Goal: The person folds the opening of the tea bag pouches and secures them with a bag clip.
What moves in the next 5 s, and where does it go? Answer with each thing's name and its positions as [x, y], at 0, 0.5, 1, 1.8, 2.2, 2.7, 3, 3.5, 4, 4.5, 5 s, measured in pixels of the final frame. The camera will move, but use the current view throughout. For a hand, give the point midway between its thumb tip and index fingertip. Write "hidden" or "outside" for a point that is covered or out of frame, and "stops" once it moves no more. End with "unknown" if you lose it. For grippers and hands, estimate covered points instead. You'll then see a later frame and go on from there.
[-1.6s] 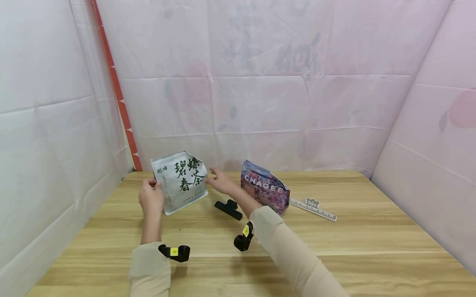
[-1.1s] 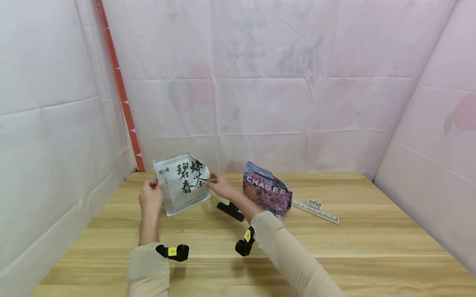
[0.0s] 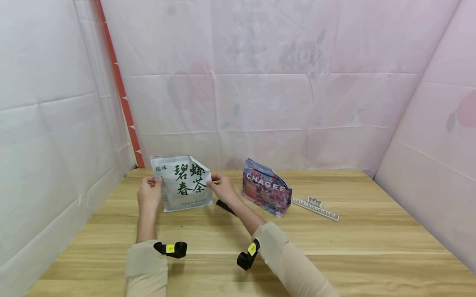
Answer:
white tea pouch with green Chinese characters: [183, 182] [183, 183] [183, 184] [183, 186] [185, 187] [186, 188] [187, 189] [190, 190] [192, 190] stops
left hand: [160, 181] [160, 181] [161, 181] [160, 178] [162, 178] [163, 179] [165, 179] [168, 180] [170, 180] stops
right hand: [213, 183] [213, 186] [214, 190] [215, 191] [217, 191] [218, 193] [220, 194] [223, 196] [226, 198] [227, 199] [228, 201]

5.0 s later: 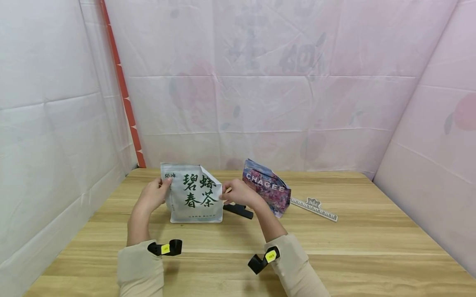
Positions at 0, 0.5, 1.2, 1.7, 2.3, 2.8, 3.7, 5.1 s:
left hand: [173, 182] [170, 177] [188, 163] [208, 171] stops
right hand: [228, 200] [227, 195] [220, 180] [216, 181] [212, 180] [210, 180] [208, 177] [213, 181]

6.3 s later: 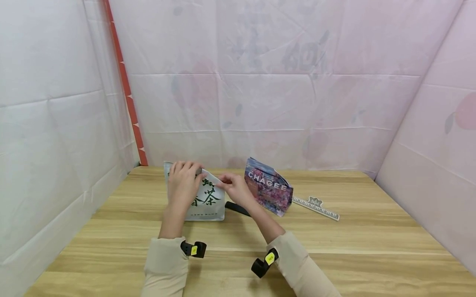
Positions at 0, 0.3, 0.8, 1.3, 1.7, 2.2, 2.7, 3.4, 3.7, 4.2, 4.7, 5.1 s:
right hand: [222, 184] [223, 184] [223, 184] [215, 178] stops

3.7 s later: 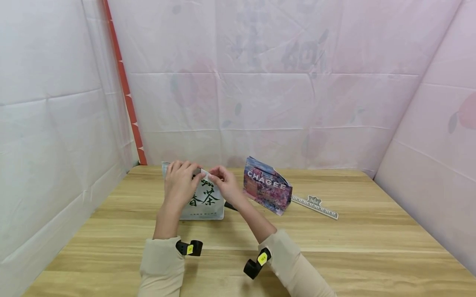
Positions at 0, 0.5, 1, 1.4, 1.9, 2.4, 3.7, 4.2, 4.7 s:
right hand: [214, 176] [214, 179] [213, 177] [214, 178] [217, 181] [218, 182] [223, 186] [212, 180] [211, 180]

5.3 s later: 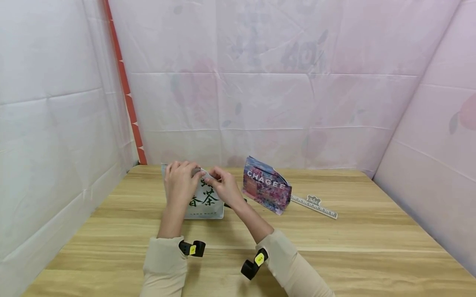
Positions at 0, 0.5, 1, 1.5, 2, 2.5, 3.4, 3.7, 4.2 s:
right hand: [211, 180] [211, 180] [211, 180] [211, 180] [214, 181] [215, 182] [223, 185] [223, 185] [237, 186]

